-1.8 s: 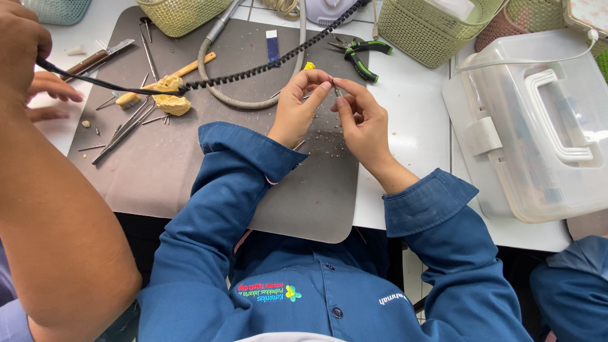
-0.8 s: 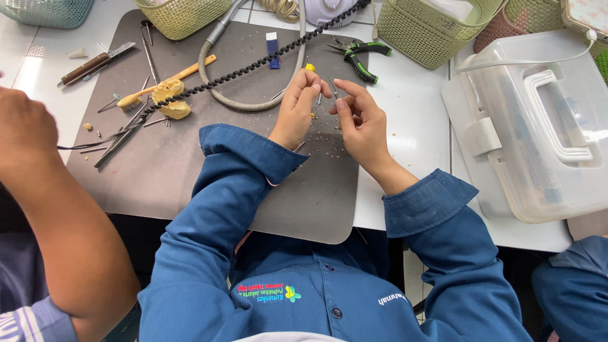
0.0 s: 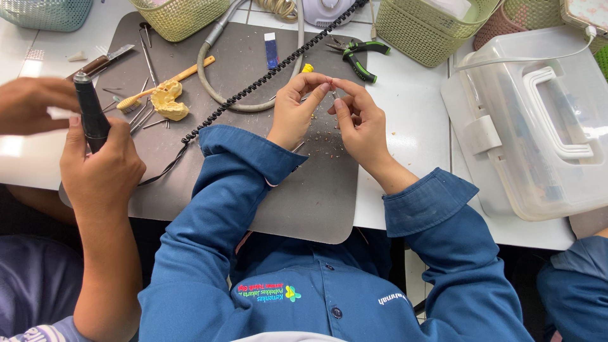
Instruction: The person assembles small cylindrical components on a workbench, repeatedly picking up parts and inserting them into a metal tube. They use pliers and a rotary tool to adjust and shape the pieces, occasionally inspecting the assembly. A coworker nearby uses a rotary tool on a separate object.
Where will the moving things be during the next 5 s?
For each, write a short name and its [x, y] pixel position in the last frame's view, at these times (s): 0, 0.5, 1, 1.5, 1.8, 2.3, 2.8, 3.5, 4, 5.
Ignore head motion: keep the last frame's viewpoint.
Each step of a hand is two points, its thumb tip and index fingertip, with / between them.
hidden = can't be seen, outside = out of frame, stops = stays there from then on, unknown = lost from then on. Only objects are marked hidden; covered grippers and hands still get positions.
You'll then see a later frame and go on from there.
small thin metal piece: [333, 94] [333, 94] [333, 95] [336, 93] [339, 91] [391, 58] [387, 60] [349, 82] [334, 92] [331, 92]
left hand: [326, 87]/[329, 82] [323, 87]/[328, 81] [323, 87]/[328, 81] [327, 89]/[330, 83] [314, 88]/[318, 91] [332, 116]/[338, 108] [335, 114]/[334, 115] [327, 88]/[322, 84] [324, 87]/[314, 59] [321, 89]/[311, 59]
right hand: [336, 103]/[334, 81] [335, 105]/[333, 82] [334, 103]/[333, 82] [337, 102]/[335, 82] [340, 100]/[340, 80] [392, 65]/[394, 51] [388, 67]/[389, 54] [350, 92]/[350, 75] [338, 103]/[337, 83] [333, 104]/[330, 82]

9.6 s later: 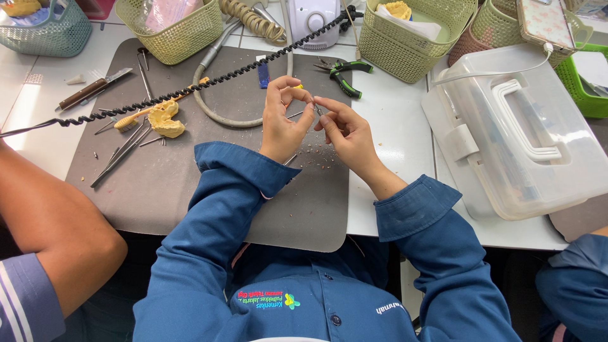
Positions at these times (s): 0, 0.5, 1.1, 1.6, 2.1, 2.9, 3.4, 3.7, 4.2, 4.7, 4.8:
small thin metal piece: [317, 110] [319, 109] [318, 110] [335, 98] [352, 88] [339, 99] [320, 109] [321, 108] [326, 105] stops
left hand: [310, 106]/[296, 83] [311, 104]/[294, 84] [310, 104]/[294, 88] [308, 108]/[314, 94] [316, 143]/[334, 126] [312, 98]/[310, 80] [312, 101]/[310, 83] [313, 102]/[308, 82] [313, 102]/[306, 76] stops
right hand: [322, 121]/[316, 99] [322, 120]/[317, 100] [323, 118]/[315, 100] [338, 103]/[333, 88] [356, 94]/[350, 84] [339, 107]/[338, 92] [323, 119]/[319, 101] [324, 118]/[320, 101] [327, 114]/[322, 96] stops

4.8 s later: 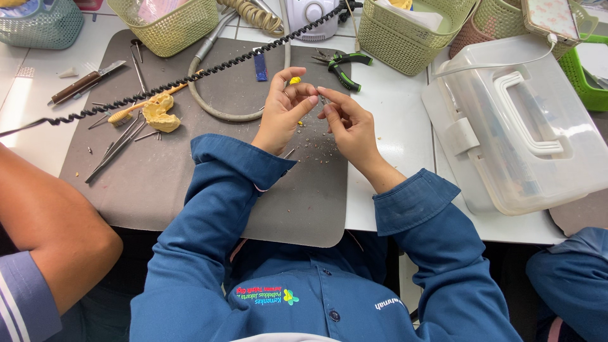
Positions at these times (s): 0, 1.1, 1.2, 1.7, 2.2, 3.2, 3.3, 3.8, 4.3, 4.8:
left hand: [314, 99]/[303, 71] [313, 95]/[299, 71] [313, 95]/[298, 70] [311, 97]/[298, 72] [311, 99]/[298, 75] [314, 100]/[293, 86] [313, 101]/[293, 87] [313, 100]/[293, 88] [311, 97]/[289, 82] [313, 98]/[292, 82]

